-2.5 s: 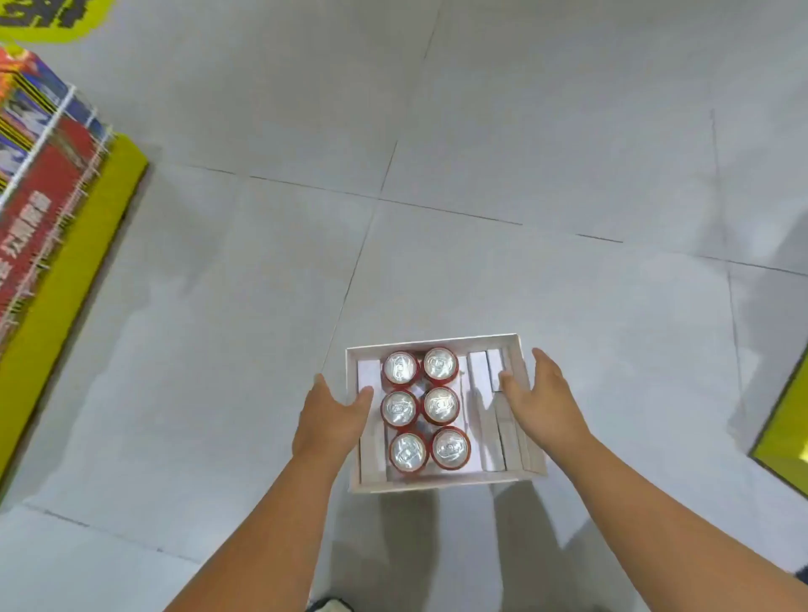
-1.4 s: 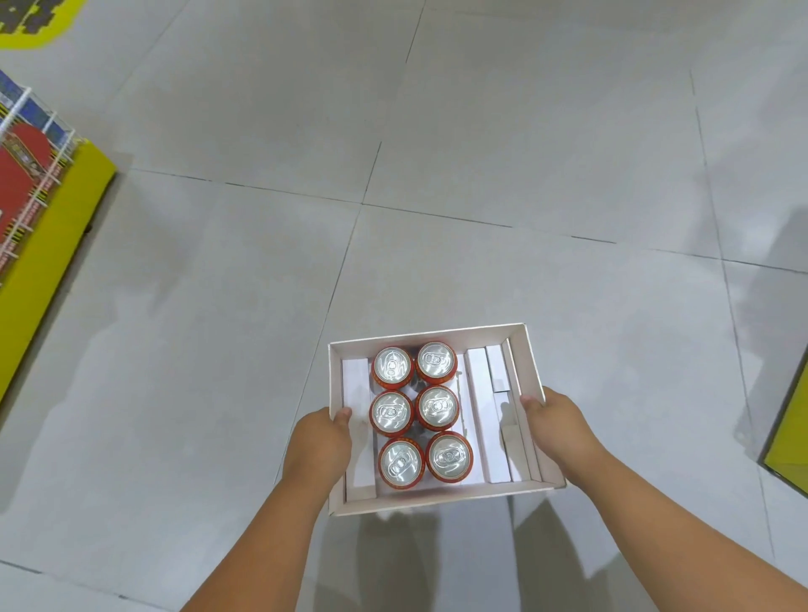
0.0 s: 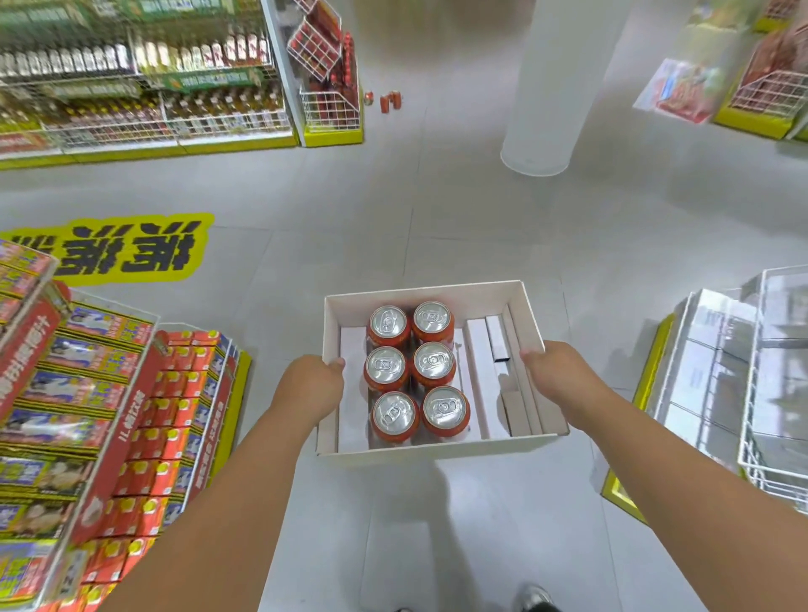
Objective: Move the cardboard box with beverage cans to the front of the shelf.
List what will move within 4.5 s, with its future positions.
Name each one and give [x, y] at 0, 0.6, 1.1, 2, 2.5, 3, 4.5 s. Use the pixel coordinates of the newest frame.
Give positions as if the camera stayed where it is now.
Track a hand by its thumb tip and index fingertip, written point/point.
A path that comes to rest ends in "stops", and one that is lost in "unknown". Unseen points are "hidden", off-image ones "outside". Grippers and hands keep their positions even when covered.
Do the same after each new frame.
white cardboard box: [438, 372] [454, 236] [441, 134] [438, 23] outside outside outside
red beverage can: [389, 327] [413, 202] [410, 105] [416, 0] outside outside outside
red beverage can: [432, 323] [449, 196] [438, 101] outside outside outside outside
red beverage can: [385, 370] [414, 227] [410, 120] [417, 9] outside outside outside
red beverage can: [433, 365] [451, 225] [438, 121] [437, 10] outside outside outside
red beverage can: [394, 416] [425, 249] [417, 130] [423, 12] outside outside outside
red beverage can: [444, 411] [462, 250] [446, 133] [443, 15] outside outside outside
left hand: [336, 354]/[325, 370] [372, 223]/[367, 244] [376, 126]/[373, 145] [394, 12]/[391, 28] outside outside outside
right hand: [531, 351]/[519, 359] [526, 207]/[516, 215] [496, 108]/[490, 118] outside/[477, 7] outside outside outside

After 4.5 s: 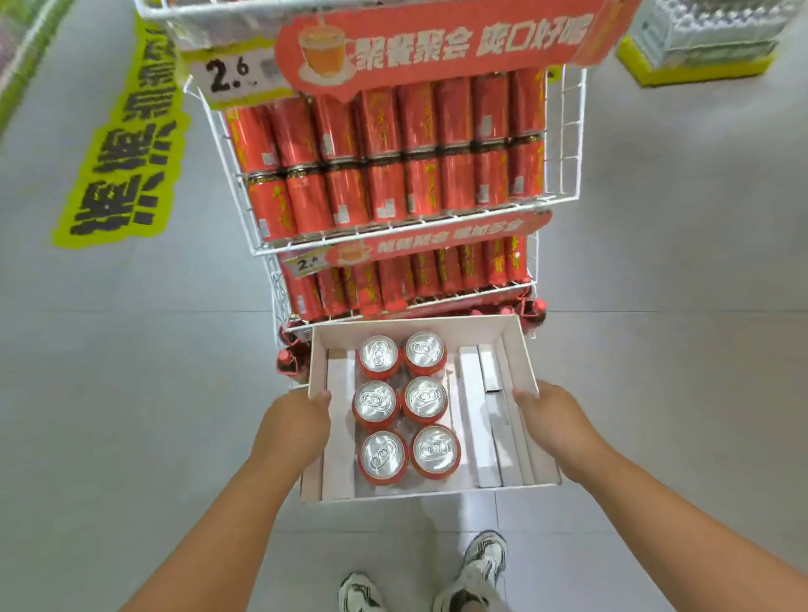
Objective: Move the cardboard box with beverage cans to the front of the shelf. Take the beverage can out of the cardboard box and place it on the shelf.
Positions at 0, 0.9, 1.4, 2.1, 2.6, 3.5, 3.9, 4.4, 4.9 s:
white cardboard box: [427, 409] [372, 473] [365, 460] [372, 456] [375, 456] [375, 456] [375, 456] [375, 456] hidden
red beverage can: [379, 357] [347, 444] [342, 438] [347, 435] [346, 435] [345, 434] [348, 425] [362, 352] [422, 158]
red beverage can: [424, 353] [370, 437] [362, 432] [366, 429] [364, 430] [367, 428] [379, 420] [424, 351] [563, 152]
red beverage can: [376, 404] [350, 469] [345, 458] [348, 455] [351, 455] [351, 455] [351, 455] [351, 455] hidden
red beverage can: [424, 400] [373, 462] [364, 452] [368, 449] [367, 450] [367, 450] [367, 450] [367, 450] hidden
red beverage can: [383, 457] [356, 496] [350, 480] [355, 475] [355, 476] [355, 476] [355, 476] [355, 476] hidden
red beverage can: [436, 452] [381, 487] [371, 473] [375, 469] [374, 470] [374, 470] [374, 470] [374, 470] hidden
left hand: [320, 387]/[318, 413] [320, 468]/[324, 489] [318, 459]/[322, 475] [325, 455]/[329, 470] [353, 441]/[339, 431] [358, 437]/[344, 429] [361, 430]/[341, 413] [385, 372]/[357, 338] [462, 167]/[417, 100]
right hand: [520, 383]/[509, 384] [418, 443]/[413, 445] [402, 438]/[404, 433] [404, 436]/[402, 433] [379, 431]/[384, 417] [360, 435]/[368, 421] [375, 426]/[382, 407] [414, 362]/[430, 322] [520, 177]/[538, 115]

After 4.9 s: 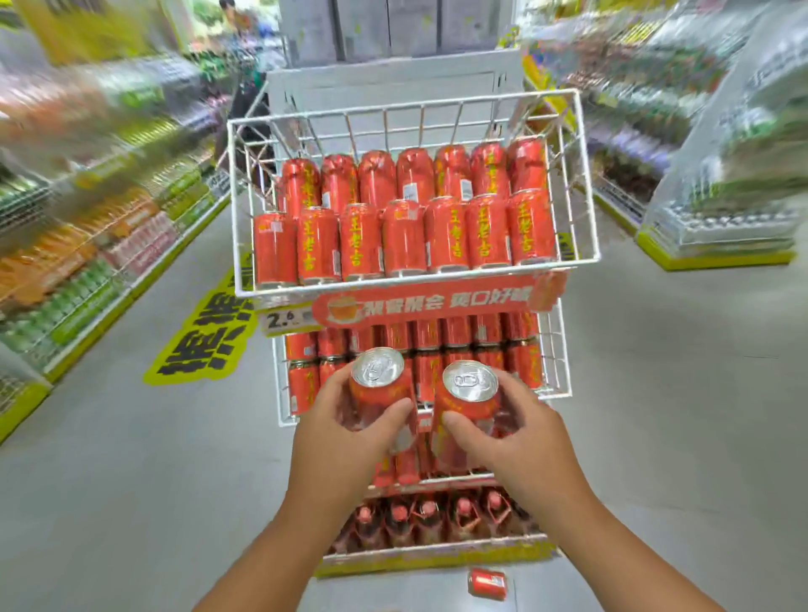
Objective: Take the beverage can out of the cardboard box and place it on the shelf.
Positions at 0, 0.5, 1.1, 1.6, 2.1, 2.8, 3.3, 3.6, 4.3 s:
red beverage can: [383, 397] [384, 273] [292, 163] [292, 177] [287, 186] [281, 186] [276, 180] stops
red beverage can: [465, 414] [478, 281] [398, 159] [347, 164] [328, 174] [319, 182] stops
left hand: [409, 407]/[381, 361] [404, 257]/[377, 232] [302, 114]/[294, 139] [305, 132]/[276, 147] [298, 147]/[257, 151] [288, 154]/[262, 166] [285, 190]/[264, 171] [297, 240]/[278, 211] [320, 450]/[300, 406]
right hand: [448, 420]/[463, 375] [461, 270]/[478, 243] [378, 113]/[391, 141] [317, 108]/[339, 156] [289, 121]/[331, 159] [292, 137]/[332, 166] [308, 180]/[339, 171] [326, 236]/[347, 199] [384, 453]/[386, 400]

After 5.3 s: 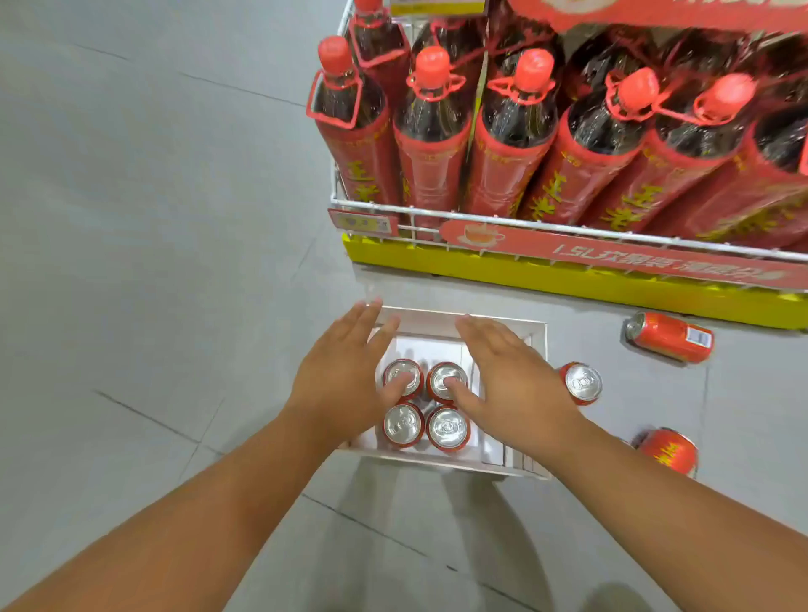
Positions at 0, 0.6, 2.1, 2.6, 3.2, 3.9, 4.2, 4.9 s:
left hand: [407, 368]/[393, 311] [428, 391]/[416, 334] unknown
right hand: [450, 373]/[459, 313] [425, 394]/[435, 341] unknown

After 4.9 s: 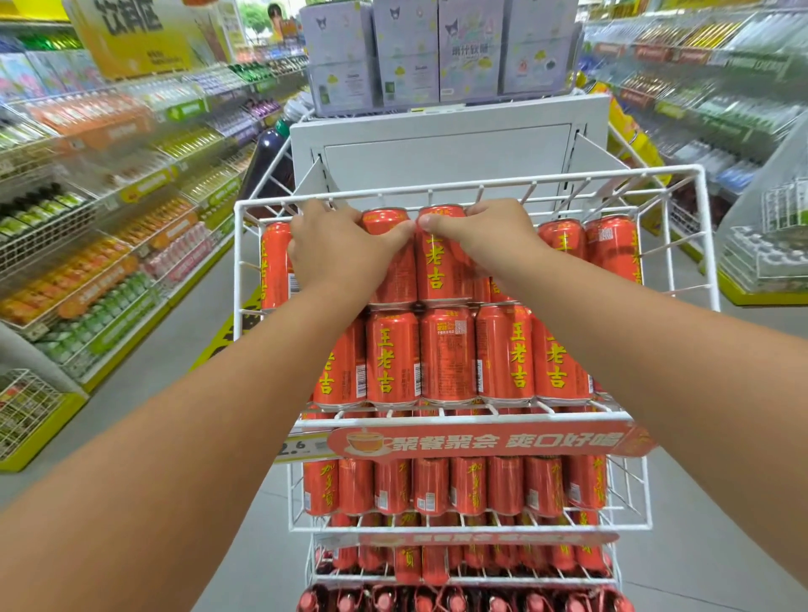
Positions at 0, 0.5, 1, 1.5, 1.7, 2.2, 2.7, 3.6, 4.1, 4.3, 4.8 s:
red beverage can: [444, 255] [445, 254] [443, 230] stops
left hand: [415, 215]/[368, 220] [402, 256]/[366, 238] [396, 340]/[370, 286] [387, 441]/[354, 372] [381, 517]/[344, 435] outside/[287, 588] outside outside outside outside outside
right hand: [415, 217]/[446, 238] [424, 243]/[447, 247] [432, 344]/[464, 279] [444, 463]/[465, 371] [449, 533]/[458, 431] outside/[364, 593] outside outside outside outside outside

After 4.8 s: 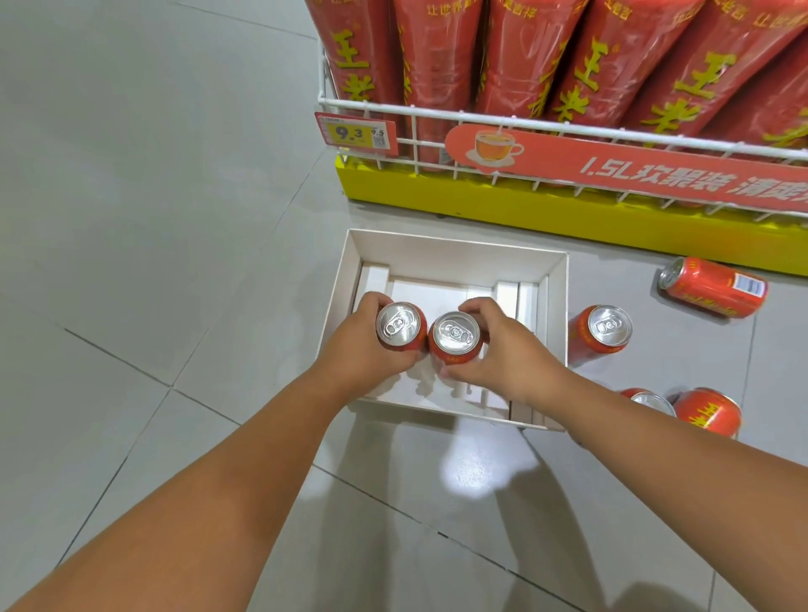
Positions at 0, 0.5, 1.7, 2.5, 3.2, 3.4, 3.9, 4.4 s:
red beverage can: [400, 329] [435, 227] hidden hidden hidden hidden hidden hidden
red beverage can: [454, 338] [500, 241] hidden hidden hidden hidden hidden hidden
left hand: [429, 352]/[401, 307] [453, 257]/[425, 202] unknown
right hand: [441, 372]/[456, 314] [478, 270]/[497, 206] unknown

